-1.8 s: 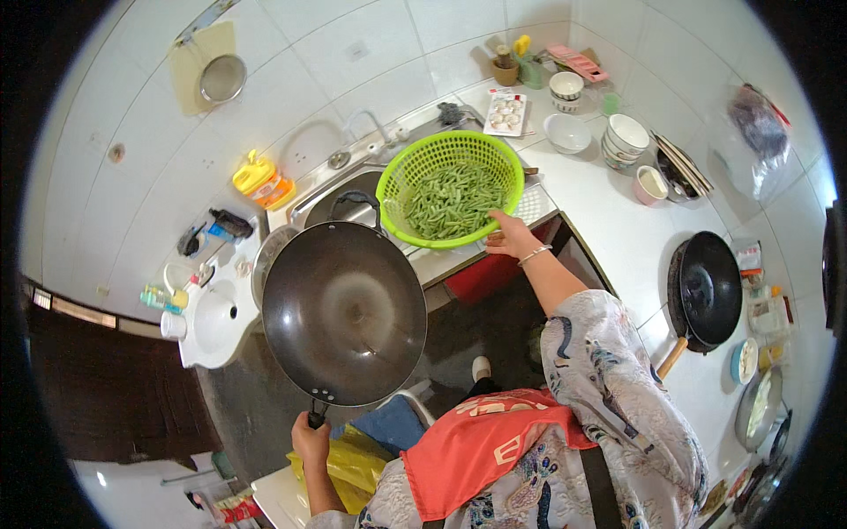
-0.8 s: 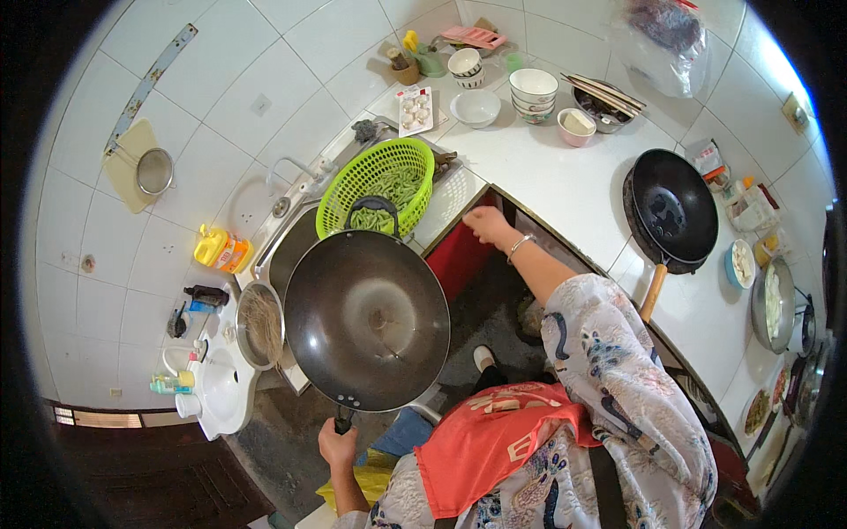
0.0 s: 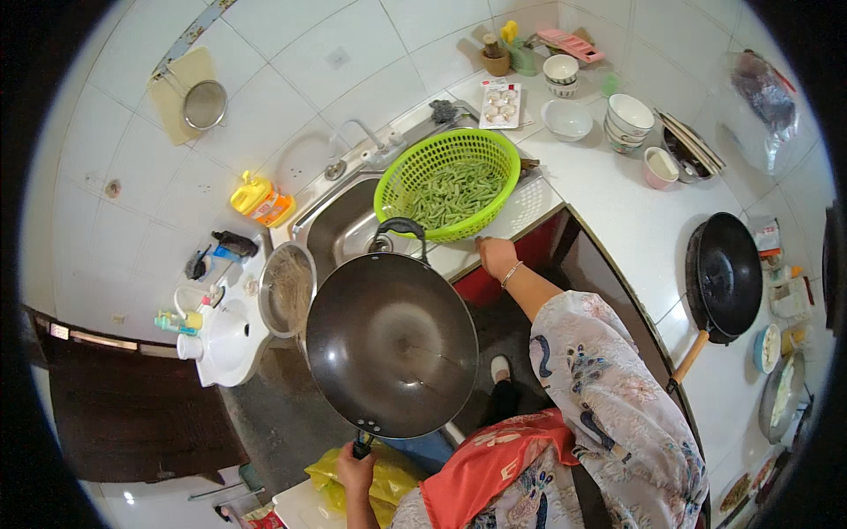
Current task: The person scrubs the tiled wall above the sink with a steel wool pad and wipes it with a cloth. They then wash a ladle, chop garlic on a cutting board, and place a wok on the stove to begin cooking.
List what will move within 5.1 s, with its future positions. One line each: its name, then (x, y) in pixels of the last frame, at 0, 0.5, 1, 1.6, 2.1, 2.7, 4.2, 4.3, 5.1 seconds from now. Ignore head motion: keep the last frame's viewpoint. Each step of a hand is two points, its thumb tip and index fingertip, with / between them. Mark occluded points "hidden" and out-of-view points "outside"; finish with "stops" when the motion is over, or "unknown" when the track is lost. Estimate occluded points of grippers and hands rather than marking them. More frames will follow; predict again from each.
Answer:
dark wok with black handle: (392, 345) (424, 330) (606, 336) (747, 327) (773, 303) (761, 304) (772, 406) stops
black wok with wooden handle: (729, 275) (729, 275) (725, 271) (765, 295) (780, 408) (739, 479) (714, 412) (719, 399) (701, 306)
left hand: (371, 455)/(362, 450) (374, 428)/(365, 424) (448, 400)/(440, 392) (521, 331)/(515, 319) (638, 273)/(636, 261) (666, 276)/(661, 267) (537, 303)/(530, 281) (559, 296)/(558, 275) (634, 268)/(639, 239)
right hand: (481, 249)/(481, 246) (527, 200)/(525, 186) (683, 338)/(676, 341) (710, 382)/(709, 382) (689, 480)/(692, 478) (638, 525)/(640, 524) (618, 518)/(626, 513) (623, 512)/(631, 506) (661, 467)/(675, 461)

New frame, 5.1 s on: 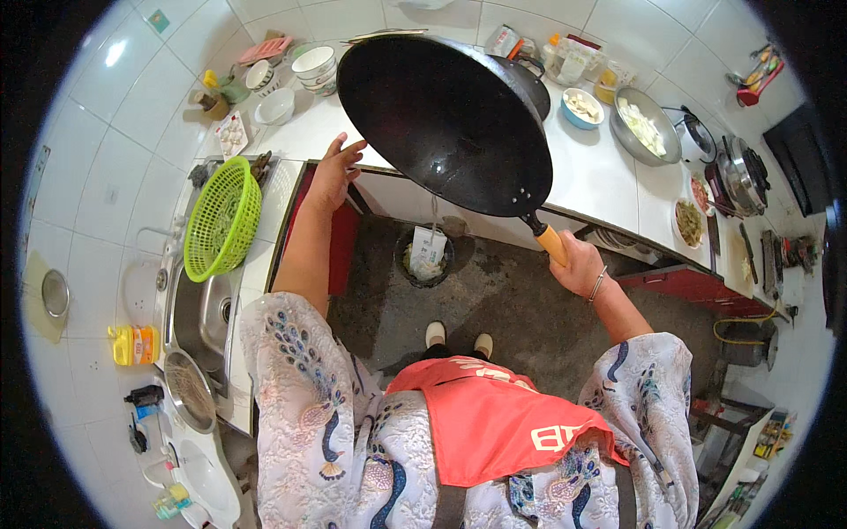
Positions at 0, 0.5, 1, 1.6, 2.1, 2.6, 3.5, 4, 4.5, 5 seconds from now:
black wok with wooden handle: (445, 126) (428, 136) (420, 129) (411, 113) (441, 147) (668, 256) (758, 377) (769, 362) (796, 303) (795, 261)
left hand: (354, 151)/(351, 132) (341, 173)/(338, 150) (332, 169)/(326, 143) (322, 157)/(314, 124) (366, 176)/(358, 147) (624, 230)/(628, 202) (757, 338)/(762, 332) (772, 327)/(775, 322) (778, 283)/(779, 272) (761, 239)/(758, 231)
right hand: (554, 259)/(561, 242) (555, 258)/(560, 238) (566, 249)/(573, 231) (575, 238)/(582, 219) (578, 273)/(586, 259) (659, 384)/(670, 380) (706, 443)/(712, 445) (731, 413)/(734, 415) (769, 335)/(769, 336) (779, 270)/(778, 272)

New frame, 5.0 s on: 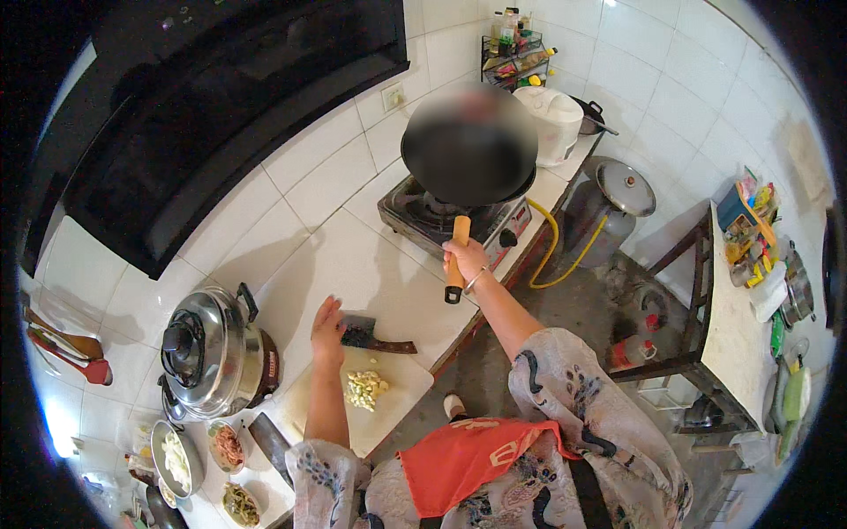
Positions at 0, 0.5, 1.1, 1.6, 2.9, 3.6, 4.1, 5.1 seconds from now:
black wok with wooden handle: (468, 148) (454, 150) (454, 162) (454, 165) (450, 173) stops
left hand: (338, 313)/(333, 299) (318, 395)/(315, 385) (338, 336)/(329, 329) (394, 270)/(377, 257) (371, 254)/(359, 242) (372, 264)/(341, 242) (368, 262)/(338, 245) (399, 285)/(369, 275)
right hand: (445, 244)/(450, 246) (398, 230)/(401, 234) (529, 220)/(516, 224) (560, 202)/(557, 202) (584, 194)/(584, 197) (398, 14)/outside outside (312, 8)/outside

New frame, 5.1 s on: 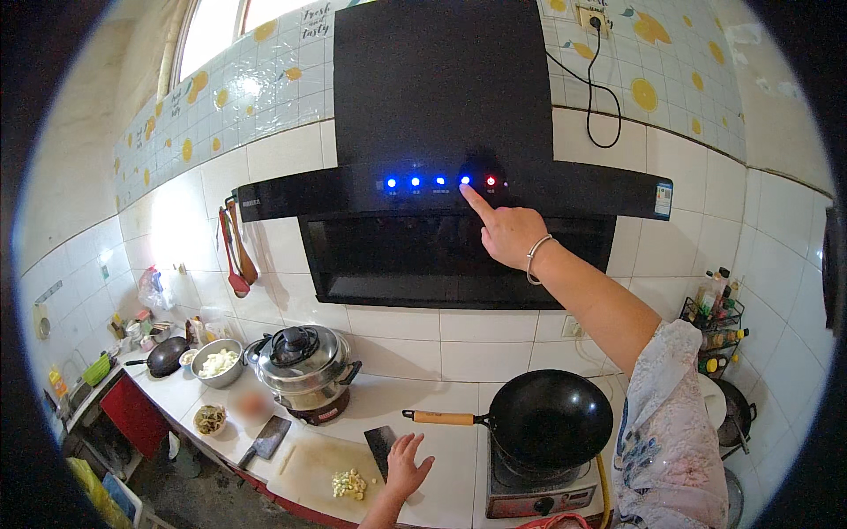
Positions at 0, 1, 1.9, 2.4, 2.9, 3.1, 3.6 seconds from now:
left hand: (432, 460)/(421, 437) (426, 467)/(413, 446) (434, 474)/(423, 454) (442, 448)/(441, 421) (468, 477)/(468, 464) (479, 478)/(478, 464) (454, 471)/(454, 462)
right hand: (490, 231)/(470, 187) (442, 221)/(419, 183) (480, 262)/(467, 232) (615, 371)/(612, 362) (608, 484)/(608, 481) (605, 479)/(603, 477) (601, 477)/(599, 479)

